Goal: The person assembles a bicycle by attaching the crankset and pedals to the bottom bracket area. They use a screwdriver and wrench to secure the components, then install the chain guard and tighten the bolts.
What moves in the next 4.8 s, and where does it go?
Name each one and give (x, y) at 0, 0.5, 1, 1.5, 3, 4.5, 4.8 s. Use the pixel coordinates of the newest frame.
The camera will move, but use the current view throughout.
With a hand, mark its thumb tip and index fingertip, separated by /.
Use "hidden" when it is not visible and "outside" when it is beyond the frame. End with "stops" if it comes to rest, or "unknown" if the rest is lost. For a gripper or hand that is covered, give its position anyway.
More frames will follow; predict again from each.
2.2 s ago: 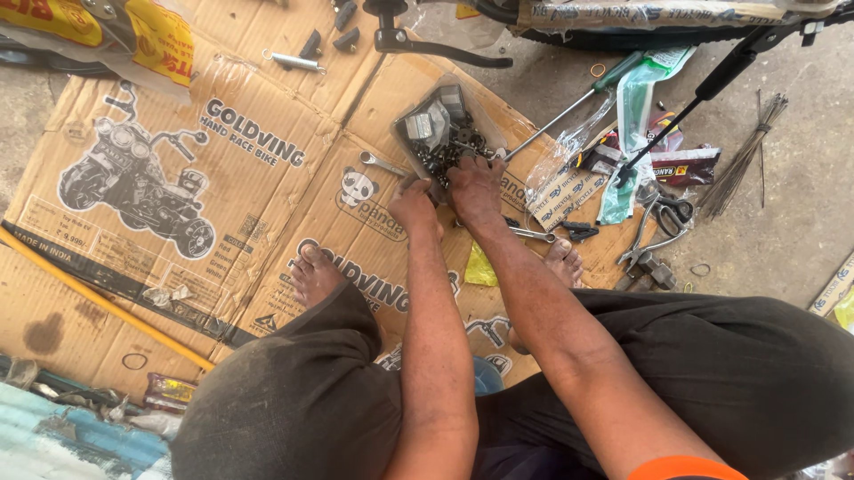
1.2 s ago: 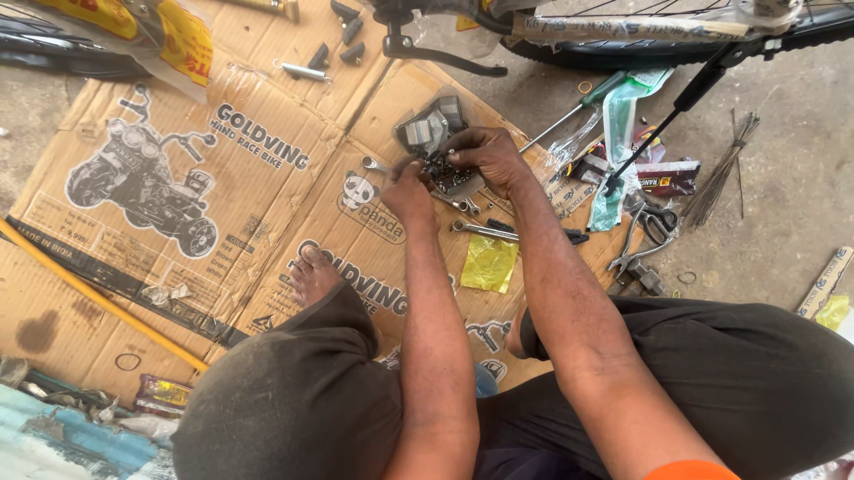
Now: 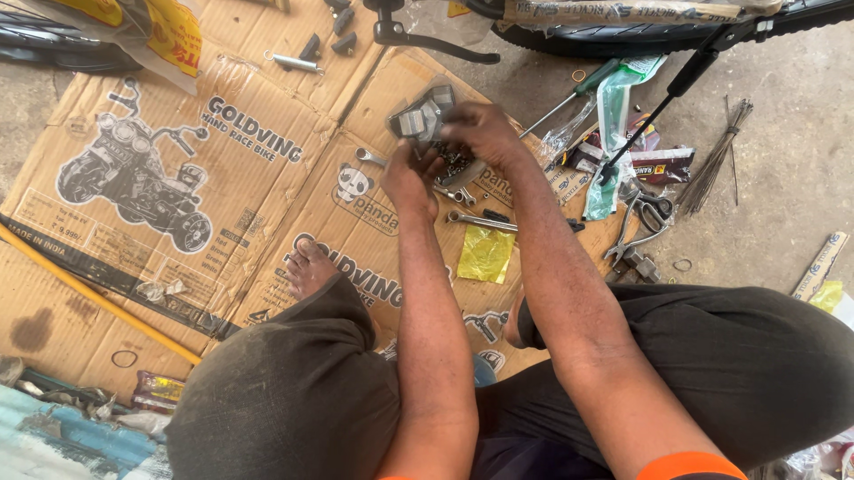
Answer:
left hand: (400, 129)/(416, 127) (383, 153)/(373, 139) (380, 155)/(381, 144) (396, 144)/(405, 158) (423, 150)/(421, 154) stops
right hand: (431, 130)/(430, 106) (416, 146)/(406, 129) (461, 153)/(446, 144) (460, 137)/(445, 126) (475, 142)/(462, 130) (462, 138)/(446, 128) (454, 139)/(446, 127)

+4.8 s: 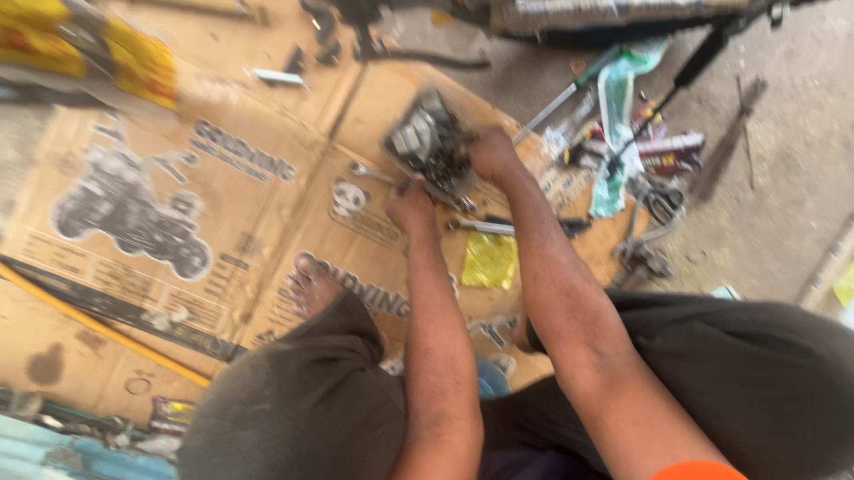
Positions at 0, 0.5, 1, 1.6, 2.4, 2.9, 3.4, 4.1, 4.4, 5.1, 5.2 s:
left hand: (417, 157)/(413, 158) (408, 153)/(409, 157) (393, 160)/(396, 164) (388, 157)/(390, 160) (387, 157)/(389, 161) (392, 153)/(396, 158) (391, 150)/(396, 157) (389, 157)/(394, 163) (391, 157)/(396, 162) (460, 125)/(463, 121) (468, 125)/(469, 116)
right hand: (450, 145)/(440, 133) (473, 131)/(460, 121) (415, 185)/(421, 179) (476, 136)/(459, 124) (472, 126)/(470, 113) (474, 122)/(470, 115) (469, 130)/(466, 122) (452, 147)/(457, 123) (452, 145)/(455, 127) (481, 104)/(472, 101) (464, 117)/(455, 111)

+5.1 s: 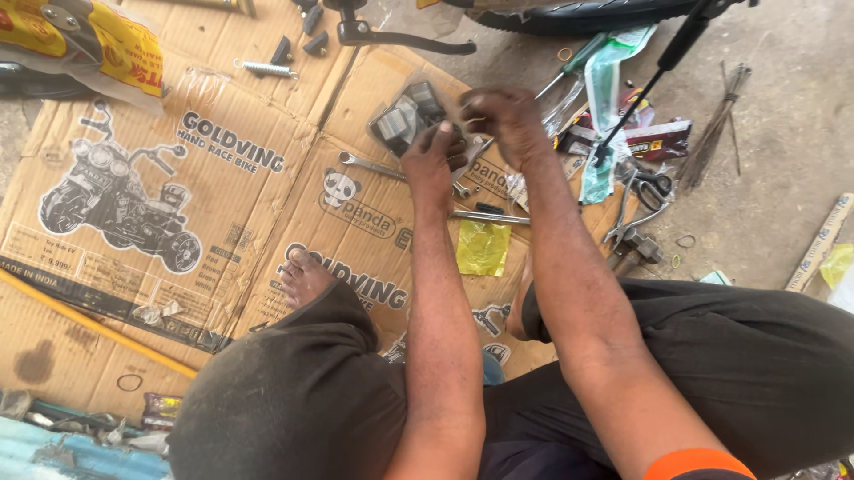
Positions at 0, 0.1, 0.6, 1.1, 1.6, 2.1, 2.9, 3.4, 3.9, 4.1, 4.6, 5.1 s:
left hand: (448, 112)/(451, 108) (455, 111)/(457, 102) (433, 111)/(441, 106) (419, 121)/(429, 124) (425, 125)/(439, 116) (419, 136)/(418, 139) (394, 141)/(399, 146) (395, 141)/(400, 145) (393, 141)/(398, 145) (395, 140)/(400, 144) (402, 129)/(409, 130) (402, 133)/(406, 135)
right hand: (468, 89)/(459, 86) (451, 102)/(442, 96) (439, 128)/(432, 114) (435, 141)/(429, 117) (467, 99)/(466, 79) (475, 106)/(476, 94) (463, 133)/(458, 121) (457, 134)/(455, 128) (458, 140)/(453, 126) (458, 144)/(452, 128) (449, 138)/(448, 127) (474, 132)/(468, 127)

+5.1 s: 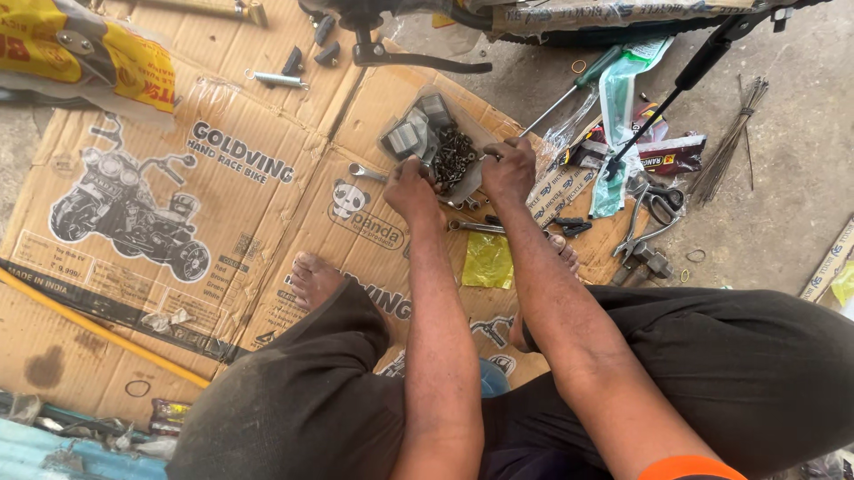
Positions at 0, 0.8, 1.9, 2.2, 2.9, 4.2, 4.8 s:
left hand: (412, 145)/(416, 147) (406, 146)/(411, 147) (405, 147)/(409, 149) (406, 147)/(410, 148) (408, 146)/(413, 146) (442, 114)/(460, 121) (414, 120)/(424, 129)
right hand: (484, 145)/(478, 139) (462, 155)/(465, 139) (461, 170)/(461, 151) (459, 164)/(462, 154) (458, 158)/(465, 147) (456, 137)/(458, 129) (447, 128)/(446, 120)

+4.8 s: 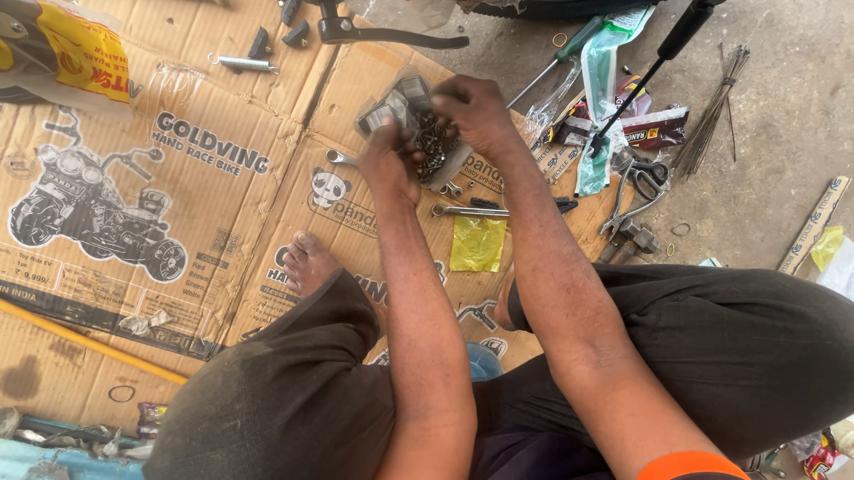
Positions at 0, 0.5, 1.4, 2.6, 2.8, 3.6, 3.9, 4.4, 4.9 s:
left hand: (388, 101)/(400, 110) (375, 116)/(384, 118) (374, 118)/(382, 121) stops
right hand: (423, 108)/(422, 100) (426, 174)/(416, 146) (441, 138)/(431, 123) (441, 149)/(420, 136) (450, 155)/(432, 132) (446, 139)/(439, 101) (440, 130)/(438, 117) (445, 144)/(429, 110) (439, 140)/(426, 122)

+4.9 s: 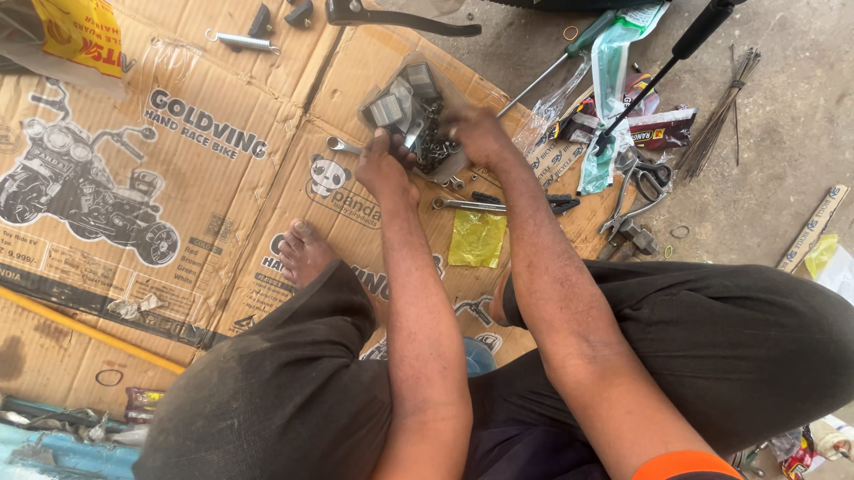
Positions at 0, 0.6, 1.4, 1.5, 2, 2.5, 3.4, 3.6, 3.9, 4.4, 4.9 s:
right hand: (442, 131)/(429, 112) (438, 135)/(427, 117) (427, 148)/(420, 119) (425, 134)/(419, 98) (440, 142)/(431, 123) (438, 122)/(436, 110) (429, 151)/(419, 135) (438, 120)/(431, 105) (435, 141)/(424, 134) (437, 141)/(422, 135) (425, 154)/(422, 140)

